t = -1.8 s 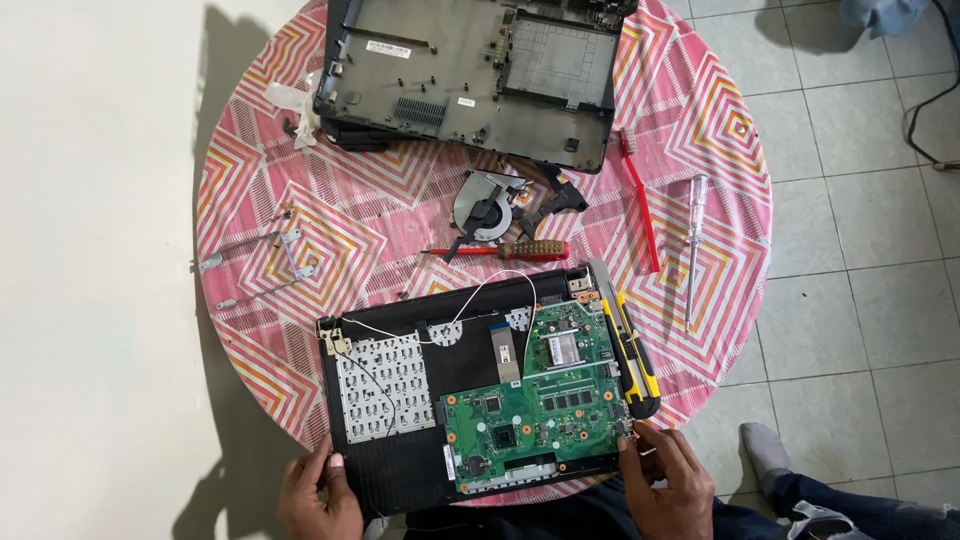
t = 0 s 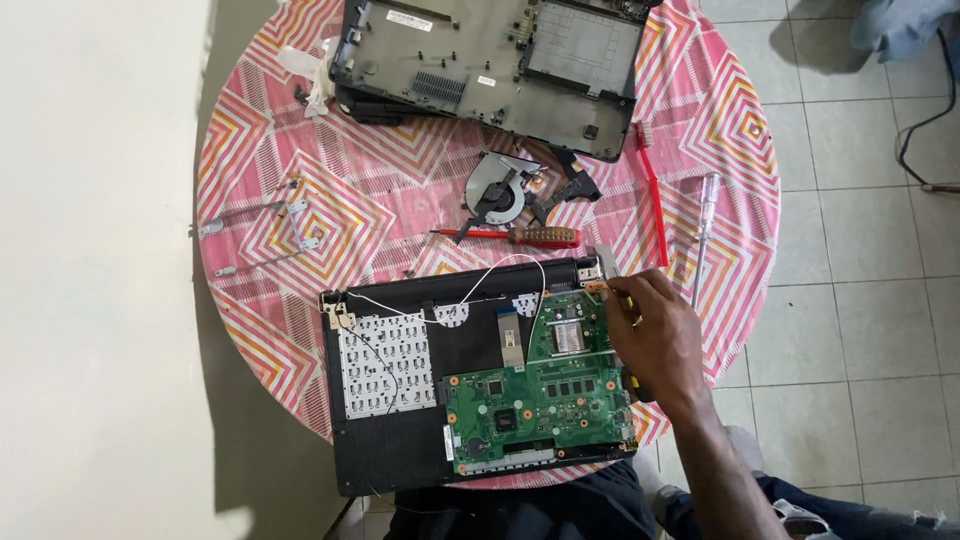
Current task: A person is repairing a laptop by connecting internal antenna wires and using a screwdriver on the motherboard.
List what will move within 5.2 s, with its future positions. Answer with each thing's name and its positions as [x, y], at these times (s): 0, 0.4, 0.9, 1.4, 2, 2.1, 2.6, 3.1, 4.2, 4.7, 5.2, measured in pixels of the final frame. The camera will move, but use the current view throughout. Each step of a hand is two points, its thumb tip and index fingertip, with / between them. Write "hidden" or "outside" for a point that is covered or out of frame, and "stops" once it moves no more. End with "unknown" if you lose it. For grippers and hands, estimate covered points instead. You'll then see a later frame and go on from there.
right hand: [607, 290]/[611, 288] [592, 283]/[601, 290] [590, 283]/[601, 293] [605, 293]/[609, 287] [589, 284]/[597, 291] [588, 285]/[596, 290] [601, 292]/[601, 287] [596, 290]/[598, 288] [594, 291]/[598, 288] [603, 290]/[601, 282] [596, 289]/[591, 281]

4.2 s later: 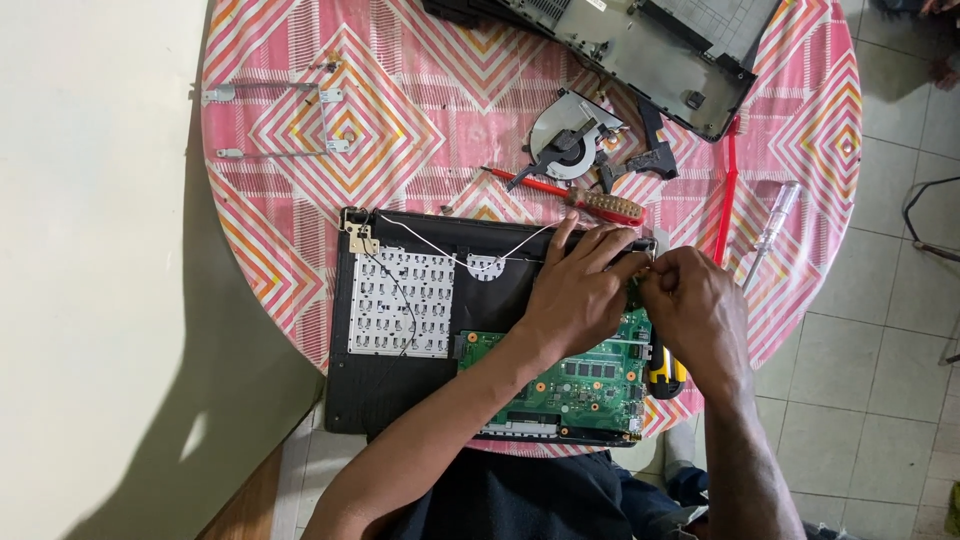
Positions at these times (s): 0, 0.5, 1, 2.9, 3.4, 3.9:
right hand: [654, 280]/[655, 278] [662, 282]/[659, 271] [658, 279]/[653, 269] [760, 274]/[765, 268] [756, 251]/[768, 245] [666, 250]/[673, 237]

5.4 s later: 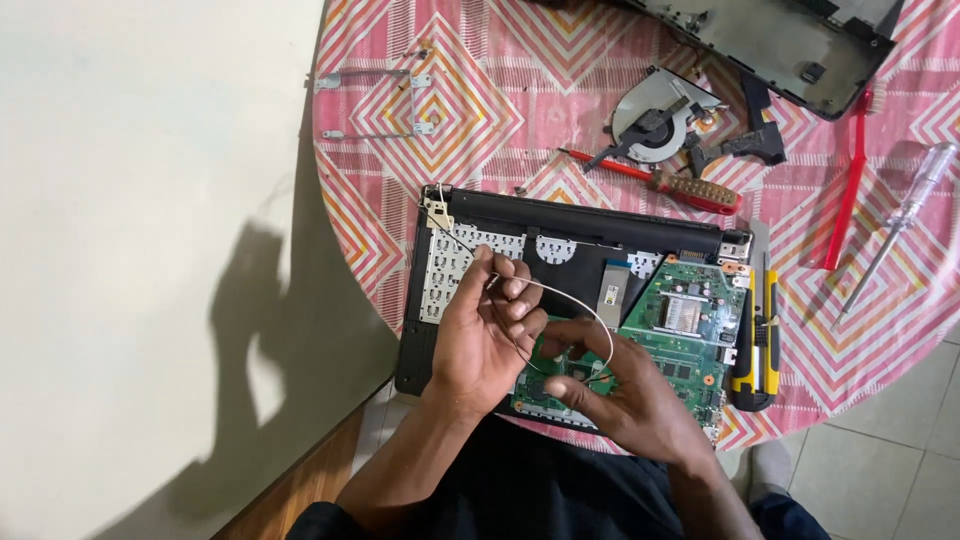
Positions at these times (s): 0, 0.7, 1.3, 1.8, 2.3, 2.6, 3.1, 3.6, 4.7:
white antenna wire: [562, 294] [450, 369] [472, 337] [473, 329] [481, 332] [473, 335] [471, 333] [478, 342] [475, 344]
thin black antenna wire: [510, 336] [440, 377] [450, 284] [454, 245] [464, 237] [458, 241] [458, 244] hidden hidden
left hand: [481, 252]/[506, 273] [426, 277]/[413, 239] [450, 285]/[445, 259] [396, 251]/[406, 229] [415, 199]/[434, 177] [415, 206]/[436, 182] [421, 203]/[436, 182] [426, 196]/[440, 186] [433, 214]/[449, 189]
right hand: [546, 382]/[539, 340] [516, 452]/[524, 458] [485, 322]/[488, 290] [450, 250]/[454, 234] [460, 265]/[459, 238] [451, 271]/[450, 247] [442, 272]/[449, 249] [463, 253]/[456, 231] [475, 255]/[454, 238]

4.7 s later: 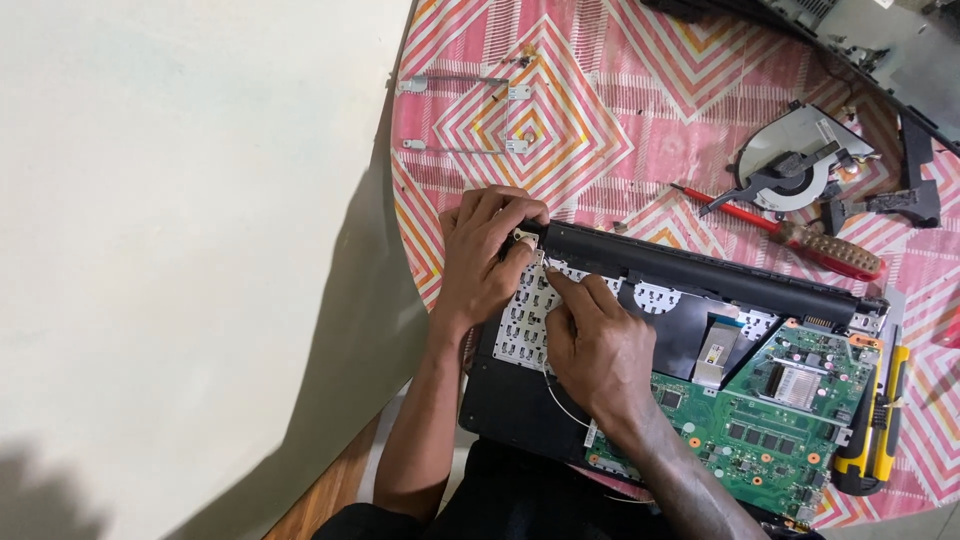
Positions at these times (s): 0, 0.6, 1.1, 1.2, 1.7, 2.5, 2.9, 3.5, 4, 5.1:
white antenna wire: [552, 390] [554, 395] [559, 332] [559, 339] [596, 388] [559, 416] [572, 423] [566, 436] [716, 404] [743, 286]
thin black antenna wire: hidden hidden [551, 322] [551, 324] [552, 351] [546, 366] [560, 366] [574, 353] [666, 374] [867, 291]
left hand: [528, 253]/[548, 225] [534, 256]/[550, 224] [558, 270]/[550, 226] [560, 272]/[551, 225] [527, 341]/[561, 330] [552, 444]/[562, 426] [557, 423]/[575, 450] [576, 410]/[586, 438] [672, 476]/[648, 452] [695, 273]/[711, 252]
right hand: [573, 304]/[549, 281] [553, 325]/[538, 290] [539, 377]/[536, 355] [533, 393]/[531, 375] [669, 430]/[674, 403] [587, 515]/[572, 468] [579, 531]/[593, 527] outside/[661, 516] [886, 495]/[875, 486] outside

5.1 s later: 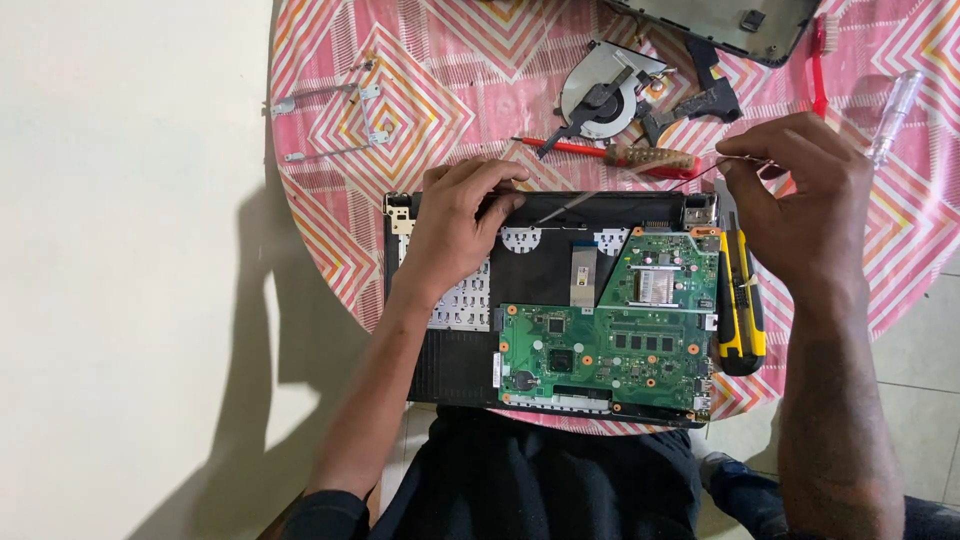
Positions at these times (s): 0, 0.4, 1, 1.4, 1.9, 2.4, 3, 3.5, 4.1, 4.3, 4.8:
open black laptop chassis with green motherboard: [549, 306] [549, 306] [549, 306] [549, 306] [549, 306] [544, 291] [542, 288] [543, 290] [535, 301] stops
thin black antenna wire: [682, 185] [590, 232] [551, 258] stops
left hand: [522, 201]/[524, 178] [531, 263]/[525, 225] [504, 396]/[516, 312] [503, 389]/[514, 323] [502, 384]/[514, 321] [503, 383]/[514, 320] [504, 381]/[516, 319] [504, 382]/[517, 321] [491, 382]/[507, 324] stops
right hand: [734, 157]/[721, 149] [711, 151]/[708, 140] [714, 170]/[709, 140] [759, 224]/[764, 203] [733, 381]/[741, 365] [709, 390]/[716, 374] [713, 383]/[718, 370] [697, 417]/[713, 372] [680, 432]/[697, 387] [674, 434]/[690, 391] [672, 435]/[690, 391]

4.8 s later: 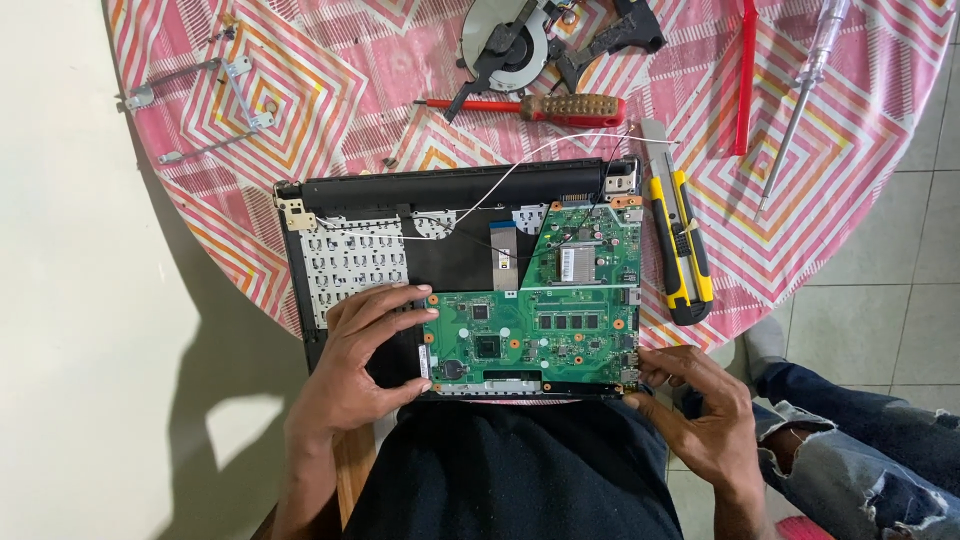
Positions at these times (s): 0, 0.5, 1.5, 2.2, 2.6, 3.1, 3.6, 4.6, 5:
left hand: [428, 380]/[436, 317] [429, 381]/[435, 316] [459, 307]/[453, 279] [246, 205]/[245, 184] [184, 30]/[198, 19] [196, 23]/[206, 28] [433, 277]/[437, 263] [537, 370]/[548, 350] [531, 384]/[546, 369]
right hand: [624, 400]/[638, 353] [625, 397]/[639, 353] [676, 340]/[685, 321] [677, 229]/[680, 212] [673, 236]/[682, 219] [672, 234]/[676, 220] [789, 145]/[793, 136] [746, 52]/[746, 37] [601, 99]/[595, 77]

